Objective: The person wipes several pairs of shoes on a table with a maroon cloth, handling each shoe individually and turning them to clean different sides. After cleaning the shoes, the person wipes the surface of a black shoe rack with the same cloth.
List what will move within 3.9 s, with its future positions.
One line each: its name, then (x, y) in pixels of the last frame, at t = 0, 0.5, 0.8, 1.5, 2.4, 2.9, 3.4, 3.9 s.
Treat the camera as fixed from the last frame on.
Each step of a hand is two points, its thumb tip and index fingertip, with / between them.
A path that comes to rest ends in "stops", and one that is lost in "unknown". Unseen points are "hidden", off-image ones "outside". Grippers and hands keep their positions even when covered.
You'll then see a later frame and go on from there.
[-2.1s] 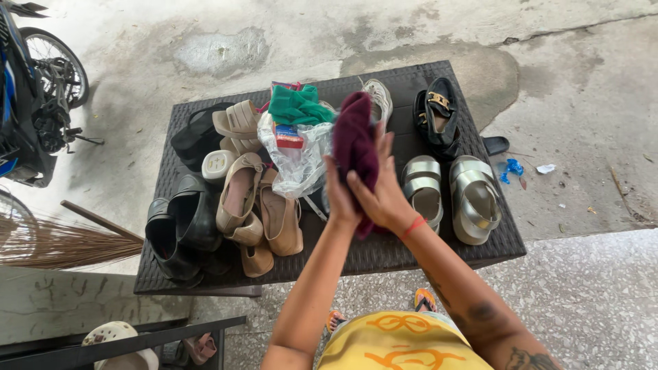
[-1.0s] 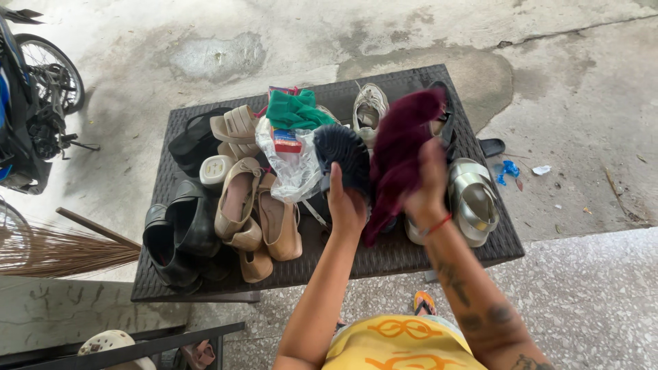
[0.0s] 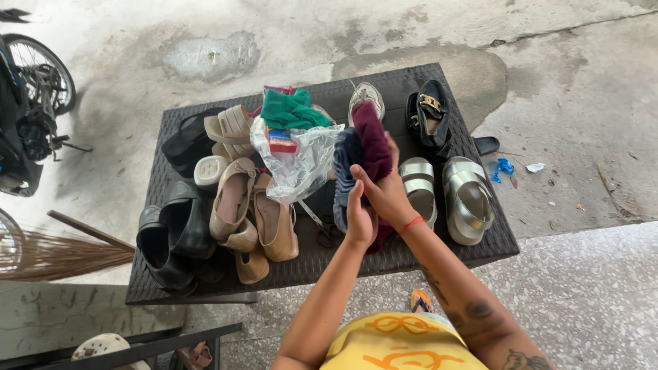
maroon cloth: (374, 149) (416, 153) (420, 170) (413, 166) (371, 179) (378, 163) (404, 196) (399, 180)
navy ridged clog: (347, 173) (380, 175) (374, 175) (380, 183) (340, 169) (349, 184) (366, 175) (367, 178)
left hand: (361, 186)/(377, 171) (374, 189)/(381, 185) (368, 180)/(380, 177) (382, 184)/(391, 185) (327, 174)/(357, 164) (351, 181)/(371, 166) (342, 182)/(370, 166) (384, 198)/(399, 185)
right hand: (358, 162)/(378, 133) (402, 143)/(403, 143) (418, 144)/(415, 126) (411, 124)/(410, 123) (366, 203)/(360, 171) (378, 179)/(374, 149) (406, 198)/(395, 179) (395, 193)/(396, 168)

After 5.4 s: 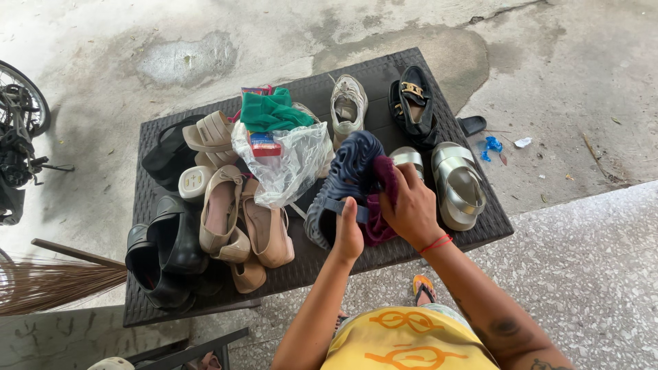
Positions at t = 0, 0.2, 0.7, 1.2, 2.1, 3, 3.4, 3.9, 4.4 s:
maroon cloth: (382, 195) (381, 201) (385, 204) (389, 209) (398, 210) (398, 207) (417, 207) (397, 204) (404, 202)
navy ridged clog: (343, 185) (344, 188) (344, 188) (347, 189) (357, 188) (355, 189) (364, 176) (359, 176) (367, 178)
left hand: (349, 203)/(369, 197) (353, 197)/(366, 208) (352, 201)/(352, 218) (370, 213)/(371, 215) (353, 199)/(363, 210) (380, 213)/(367, 223) (358, 181)/(378, 190) (358, 188)/(377, 187) (365, 197)/(387, 197)
right hand: (381, 192)/(382, 166) (385, 192)/(384, 168) (394, 189)/(391, 161) (393, 194)/(392, 168) (407, 193)/(408, 166) (406, 198)/(393, 182) (437, 196)/(427, 176) (403, 201)/(401, 192) (411, 202)/(405, 183)

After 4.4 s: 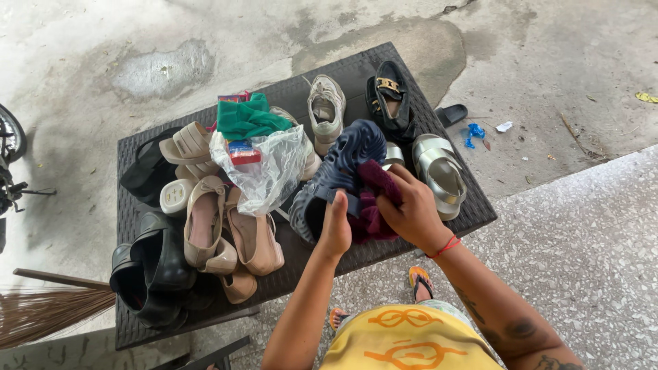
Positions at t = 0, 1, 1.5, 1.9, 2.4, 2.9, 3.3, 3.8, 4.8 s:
maroon cloth: (374, 195) (387, 204) (370, 203) (372, 206) (382, 207) (364, 211) (375, 209) (362, 217) (358, 169)
navy ridged clog: (337, 177) (338, 185) (333, 177) (335, 183) (333, 180) (330, 185) (334, 181) (329, 186) (330, 161)
left hand: (336, 195)/(359, 193) (336, 202)/(359, 194) (329, 202)/(358, 183) (325, 210)/(349, 186) (311, 207)/(333, 189) (313, 209)/(338, 193) (316, 207)/(334, 186) (303, 205)/(326, 184) (317, 184)/(337, 158)
right hand: (381, 194)/(372, 176) (397, 173)/(389, 153) (373, 192)/(360, 177) (374, 193)/(361, 173) (389, 184)/(383, 168) (369, 204)/(355, 177) (381, 201)/(373, 182) (366, 201)/(350, 182) (355, 201)/(349, 170)

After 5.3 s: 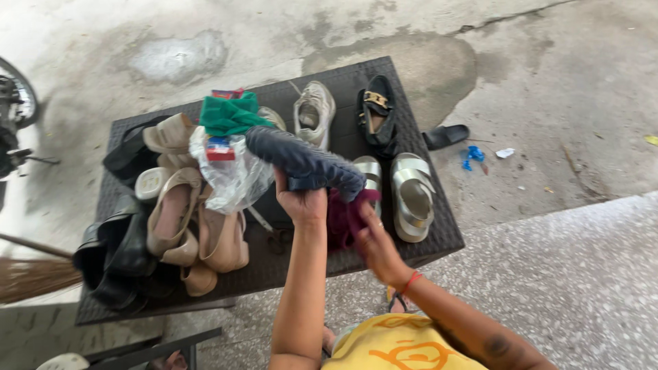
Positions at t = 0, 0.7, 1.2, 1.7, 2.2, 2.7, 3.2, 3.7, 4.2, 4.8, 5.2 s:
maroon cloth: (350, 216) (365, 189) (395, 192) (380, 175) (349, 196) (370, 187) (333, 208) (402, 190) (485, 183) (422, 198) (341, 205)
navy ridged clog: (305, 162) (312, 203) (334, 217) (348, 220) (346, 234) (335, 231) (344, 230) (345, 211) (308, 164) (341, 159) (341, 159)
left hand: (275, 166)/(282, 150) (307, 194)/(320, 175) (301, 196)/(331, 187) (330, 207)/(332, 212) (321, 222)/(332, 219) (316, 207)/(322, 220) (338, 224)/(340, 224) (317, 181)/(326, 198) (311, 156)/(306, 153) (320, 154)/(323, 141) (216, 192)/(218, 178)
right hand: (364, 228)/(366, 207) (371, 156)/(351, 155) (371, 153)/(369, 164) (409, 132)/(368, 151) (342, 166)/(335, 190) (373, 138)/(359, 159) (334, 181)/(339, 206) (408, 151)/(387, 154) (489, 123)/(459, 122) (424, 172)/(399, 174) (327, 165)/(309, 172)

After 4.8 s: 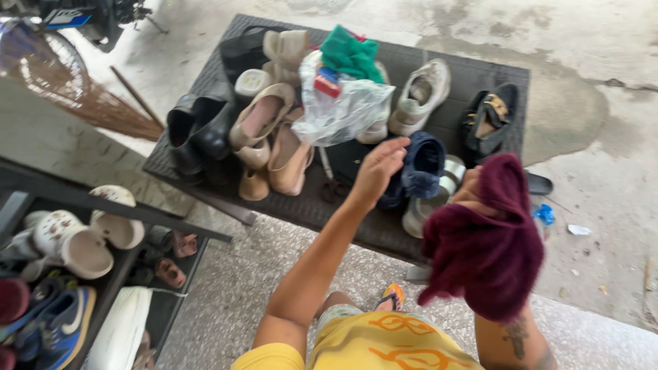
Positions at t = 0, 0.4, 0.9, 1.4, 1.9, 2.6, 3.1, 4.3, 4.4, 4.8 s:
maroon cloth: (488, 242) (400, 210) (337, 219) (350, 234) (338, 222) (336, 233) (294, 173) (311, 180) (305, 182) (298, 196)
beige flat shoe with bow: (262, 115) (262, 115) (262, 115) (258, 122) (256, 127) (243, 129) (224, 142) (251, 165) (263, 161) (275, 160)
clear plastic bag: (344, 110) (344, 110) (282, 111) (265, 70) (200, 112) stops
green cloth on red packet: (349, 56) (349, 56) (288, 64) (269, 75) stops
left hand: (399, 154)/(406, 144) (291, 146)/(299, 135) (312, 162)/(294, 120) (246, 70)/(260, 65) (286, 139)/(284, 138) (245, 112)/(269, 117) (265, 162)/(286, 138) (303, 170)/(316, 151) (313, 173)/(323, 154) (319, 178)/(326, 159)
right hand: (503, 217)/(475, 208) (404, 168)/(384, 166) (351, 200)/(339, 194) (374, 214)/(360, 207) (363, 198)/(347, 196) (358, 206)/(334, 203) (268, 195)/(264, 164) (302, 164)/(319, 139) (296, 178)/(312, 148) (289, 211)/(293, 184)

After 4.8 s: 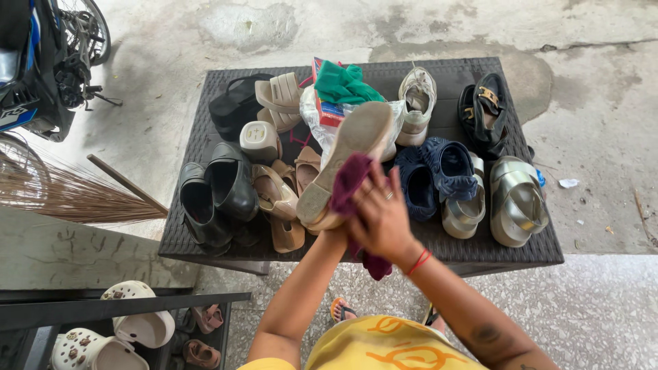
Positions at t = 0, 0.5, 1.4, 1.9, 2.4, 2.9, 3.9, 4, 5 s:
maroon cloth: (358, 200) (358, 202) (370, 150) (360, 169) (360, 200) (377, 193) (372, 213) (378, 213) (397, 205)
beige flat shoe with bow: (344, 164) (341, 168) (315, 142) (330, 134) (326, 132) (343, 159) (327, 149) (332, 152) (321, 169)
left hand: (362, 181)/(363, 161) (362, 194)/(357, 172) (320, 127)/(342, 110) (321, 134)/(339, 128) (315, 131)/(321, 119) (318, 176)/(327, 168) (307, 153)/(312, 142) (315, 153)/(319, 141) (330, 165)/(302, 148)
right hand: (351, 217)/(351, 188) (344, 232)/(340, 208) (340, 141)/(354, 106) (363, 103)/(357, 82) (363, 132)/(348, 124) (397, 111)/(385, 119) (372, 169)/(362, 167) (386, 170)/(379, 168) (420, 169)/(390, 163)

